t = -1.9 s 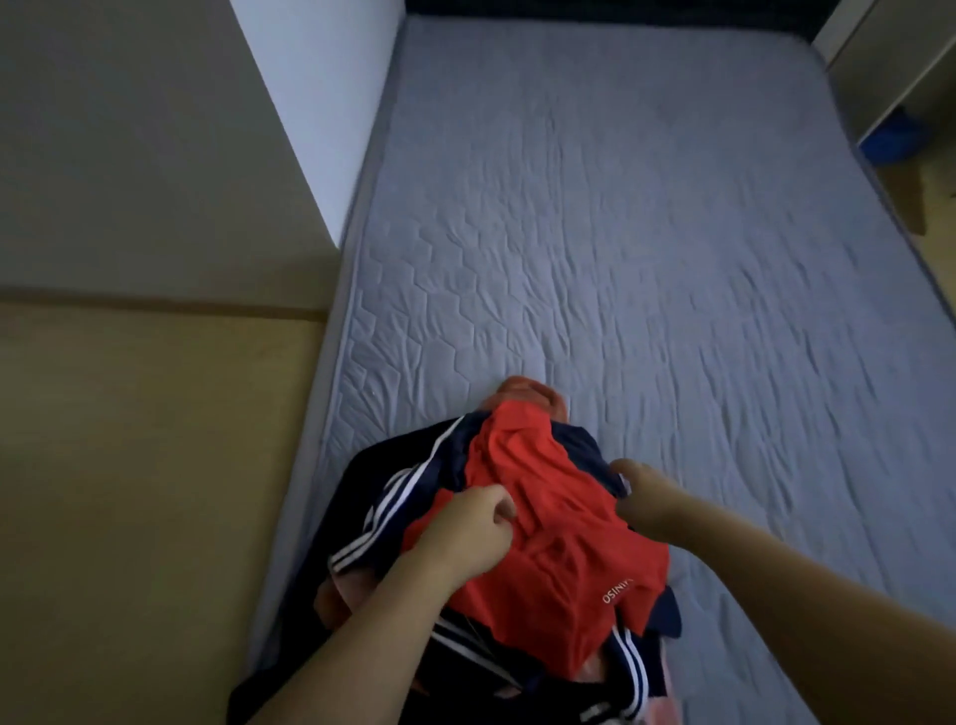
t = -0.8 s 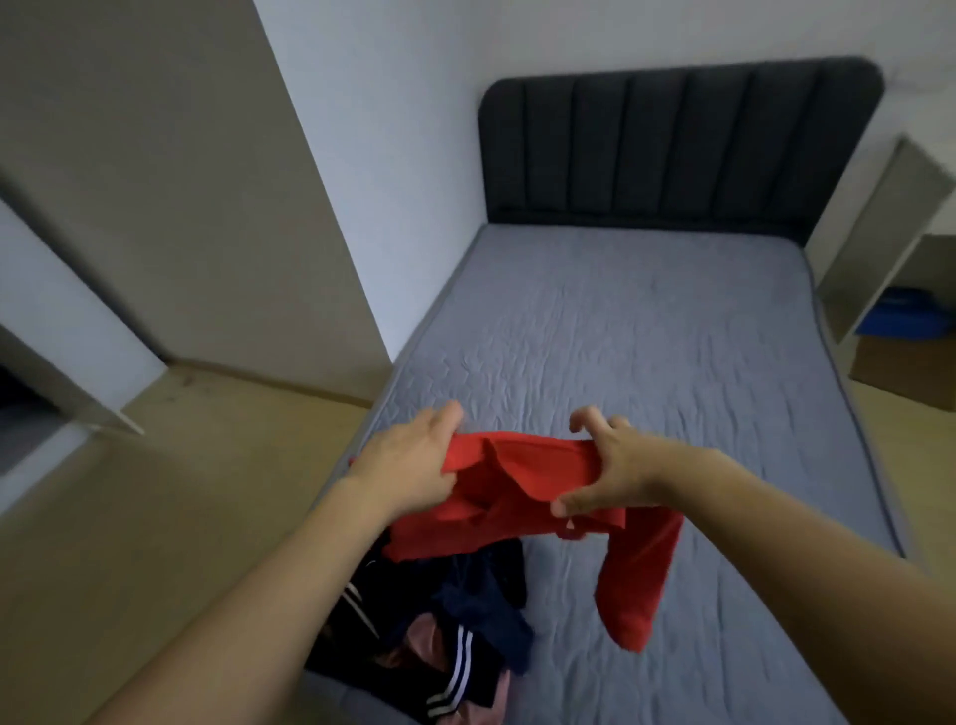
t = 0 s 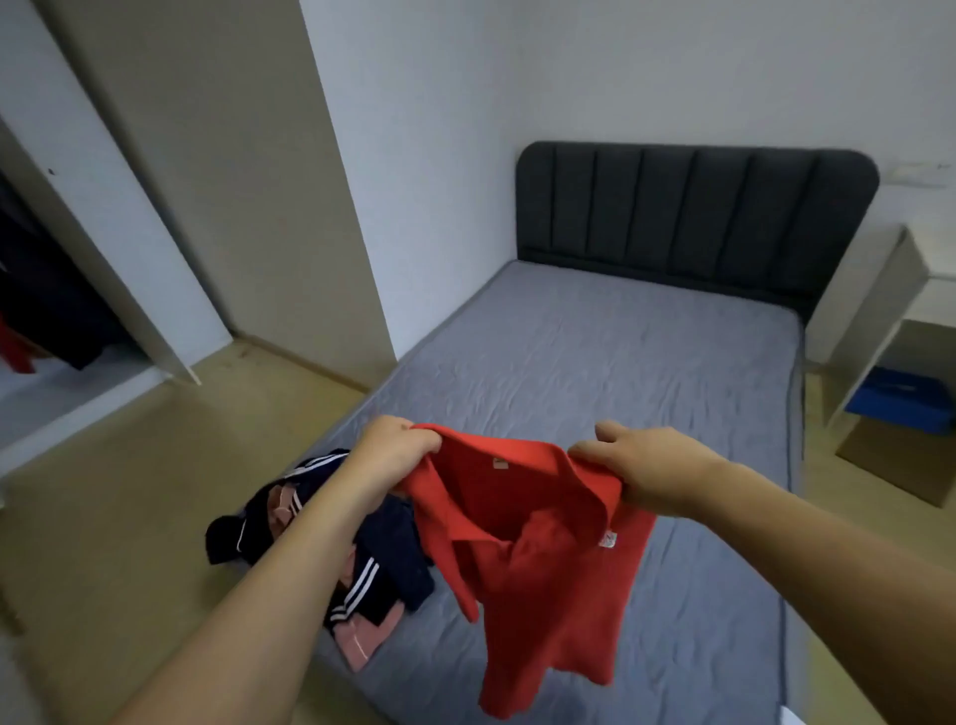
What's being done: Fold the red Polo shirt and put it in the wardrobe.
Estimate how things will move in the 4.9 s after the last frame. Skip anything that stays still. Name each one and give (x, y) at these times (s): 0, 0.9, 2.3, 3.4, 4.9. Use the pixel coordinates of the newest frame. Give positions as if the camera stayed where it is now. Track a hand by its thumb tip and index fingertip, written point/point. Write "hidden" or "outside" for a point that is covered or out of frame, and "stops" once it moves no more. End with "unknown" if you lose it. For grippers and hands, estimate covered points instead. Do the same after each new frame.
red polo shirt: (538, 568) outside (650, 628) (663, 636) (653, 594)
left hand: (435, 450)/(431, 450) (661, 652)/(677, 647) (710, 650)/(698, 651) (557, 624)/(552, 633) (614, 551)/(604, 538)
right hand: (598, 481)/(565, 445) outside/(932, 672) (725, 581)/(724, 582) (586, 574)/(569, 562) (638, 549)/(628, 533)

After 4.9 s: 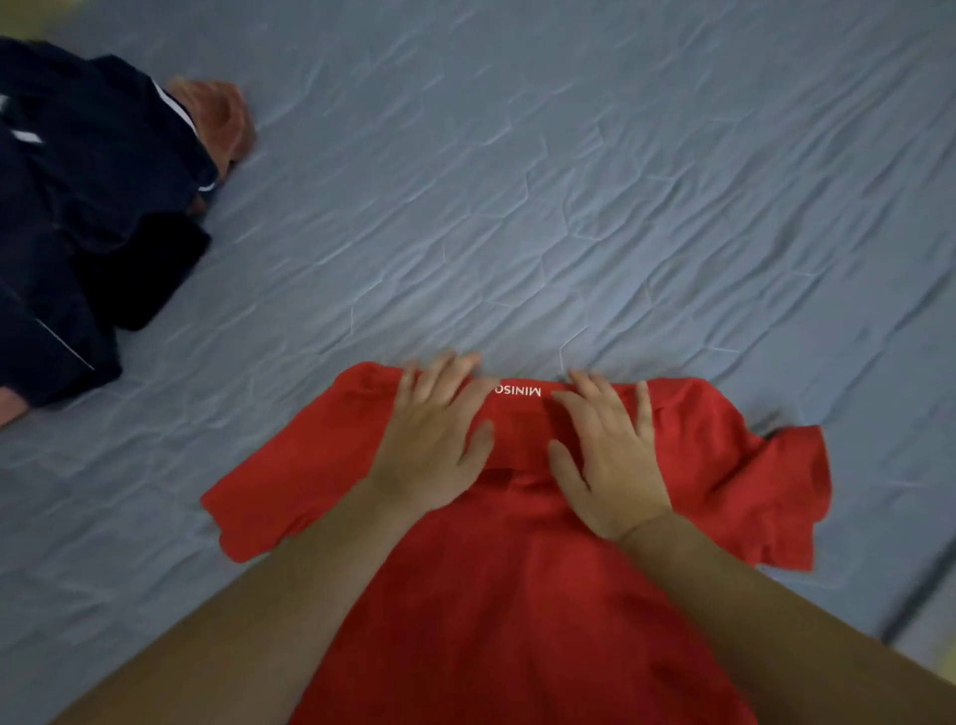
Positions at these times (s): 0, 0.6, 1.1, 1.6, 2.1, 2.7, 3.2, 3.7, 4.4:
red polo shirt: (523, 568) (506, 555) (506, 532) (489, 549) (455, 581) (471, 643) (495, 573) (502, 584) (519, 587)
left hand: (487, 431)/(489, 390) (496, 411)/(494, 361) (489, 399)/(494, 356) (373, 466)/(338, 416) (245, 502)/(256, 481) (336, 509)/(350, 474) (409, 561)/(391, 553) (418, 548)/(413, 488) (767, 626)/(763, 559)
right hand: (552, 446)/(554, 398) (534, 423)/(545, 376) (533, 416)/(541, 367) (522, 436)/(531, 383) (313, 410)/(308, 406) (475, 372)/(473, 407) (414, 397)/(427, 381) (488, 435)/(505, 407) (827, 518)/(833, 545)

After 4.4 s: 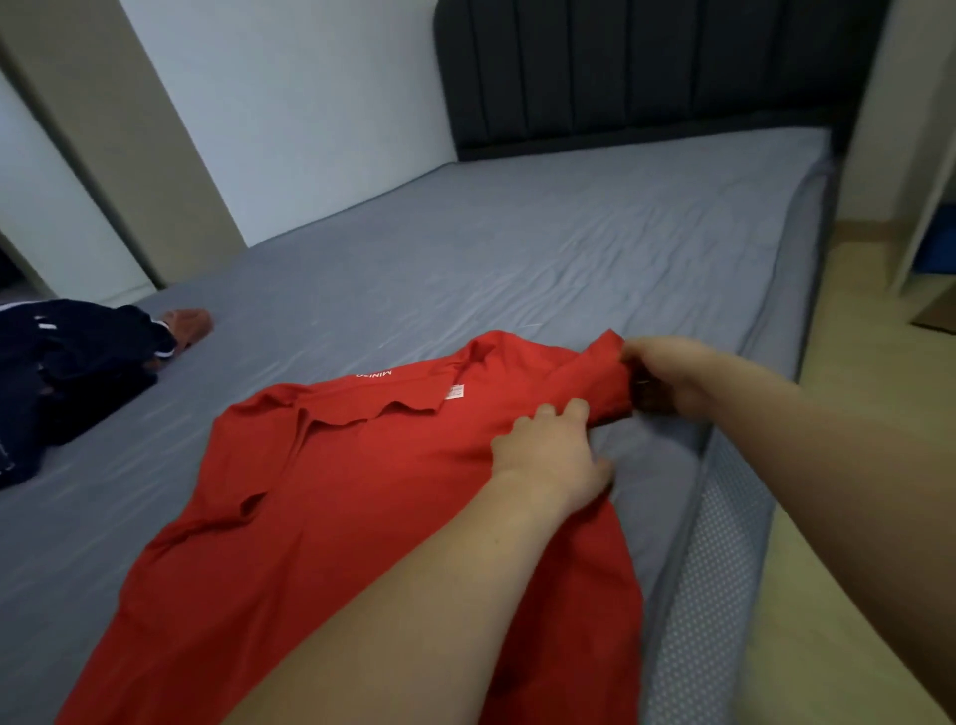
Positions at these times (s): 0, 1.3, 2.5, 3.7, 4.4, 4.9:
red polo shirt: (373, 516) (366, 526) (333, 683) outside (368, 491) (392, 477)
left hand: (607, 460)/(580, 409) (511, 422)/(482, 456) (395, 710)/(405, 647) outside (239, 404)/(227, 407) (222, 427)/(195, 448)
right hand: (612, 363)/(616, 369) (531, 353)/(529, 358) (533, 605)/(506, 548) outside (534, 328)/(547, 336) (547, 335)/(555, 347)

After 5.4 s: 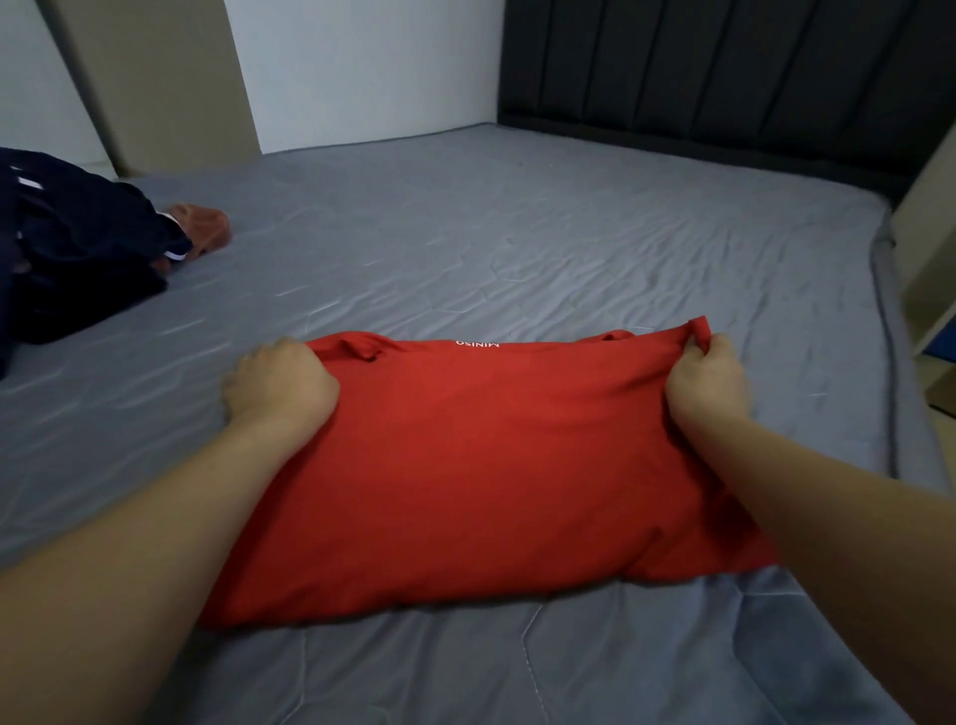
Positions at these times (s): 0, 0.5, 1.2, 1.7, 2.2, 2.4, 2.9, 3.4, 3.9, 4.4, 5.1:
red polo shirt: (485, 471) (487, 428) (482, 461) (477, 455) (498, 449) (504, 443) (489, 460) (480, 456) (458, 467) (406, 471) hidden
left hand: (305, 373)/(280, 369) (272, 292)/(256, 287) (415, 369)/(397, 341) (376, 433)/(343, 388) (411, 466)/(369, 409) (388, 376)/(366, 346) (307, 378)/(311, 388) (273, 369)/(275, 369) (239, 468)/(262, 510) (238, 517)/(240, 515) unknown
right hand: (696, 337)/(690, 355) (711, 310)/(700, 327) (541, 375)/(566, 347) (529, 434)/(556, 385) (605, 457)/(635, 416) (445, 445)/(472, 389) (272, 555)/(335, 462) (288, 546)/(293, 518) (378, 403)/(396, 364) (286, 371)/(296, 370) unknown

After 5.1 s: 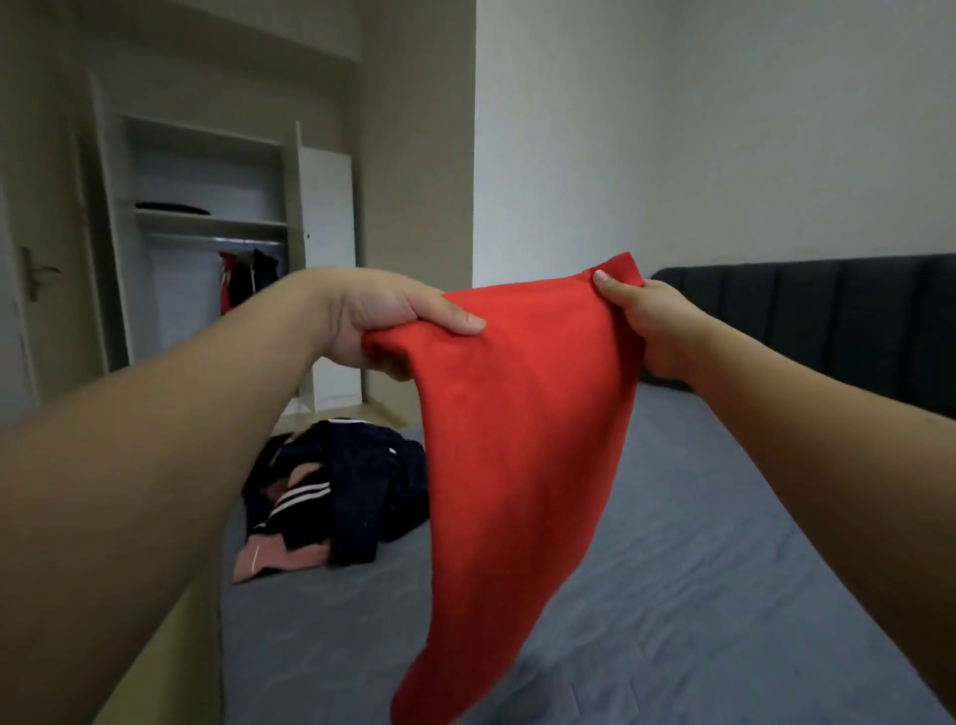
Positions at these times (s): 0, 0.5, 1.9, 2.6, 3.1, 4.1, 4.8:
red polo shirt: (515, 456) (527, 498) outside outside outside outside outside
left hand: (484, 345)/(476, 351) (451, 340)/(442, 337) outside (496, 693)/(464, 674) (539, 671)/(530, 699) (520, 697)/(518, 692) outside
right hand: (586, 275)/(584, 288) (579, 294)/(581, 306) (746, 689)/(734, 702) (569, 659)/(558, 612) (585, 614)/(567, 620) (614, 715)/(600, 666) (646, 722)/(613, 667)

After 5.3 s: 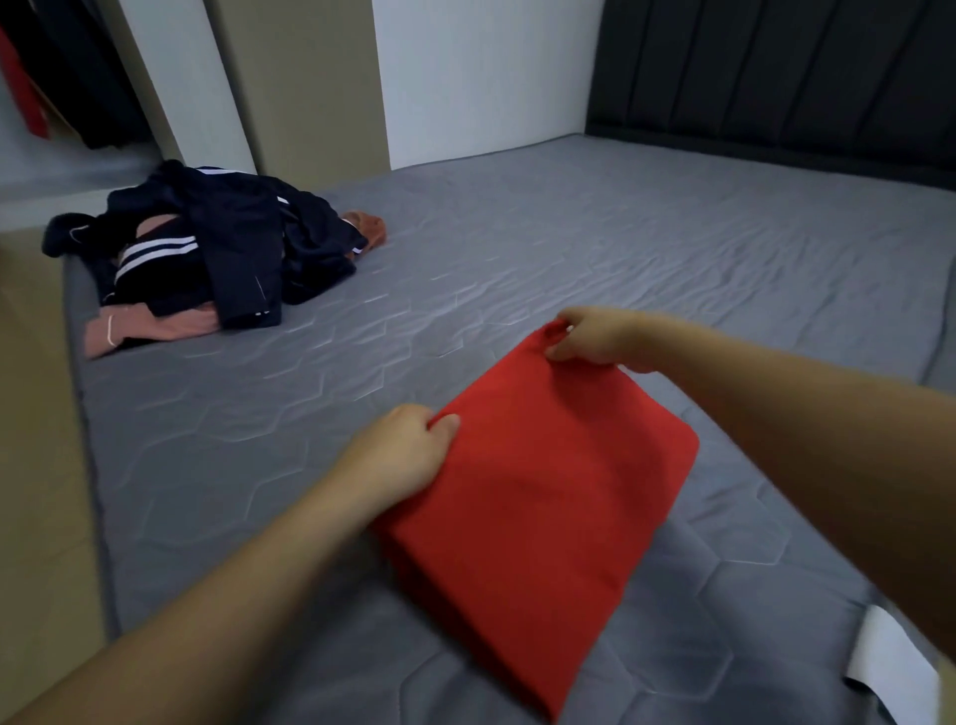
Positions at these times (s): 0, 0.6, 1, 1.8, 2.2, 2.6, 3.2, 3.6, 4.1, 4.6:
red polo shirt: (538, 493) (517, 519) (512, 520) (523, 519) (522, 501) (531, 493) (511, 521) (448, 392) hidden hidden
left hand: (456, 411)/(430, 451) (436, 424)/(419, 441) (447, 418)/(423, 438) (546, 417)/(542, 385) (464, 466)/(472, 427) (359, 551)/(438, 475) (365, 432)/(391, 486) (361, 390)/(366, 401) unknown
right hand: (547, 354)/(546, 344) (502, 362)/(522, 365) (520, 368)/(547, 360) (602, 459)/(629, 415) (573, 563)/(566, 476) (515, 639)/(471, 543) (504, 402)/(543, 404) (473, 299)/(475, 311) unknown

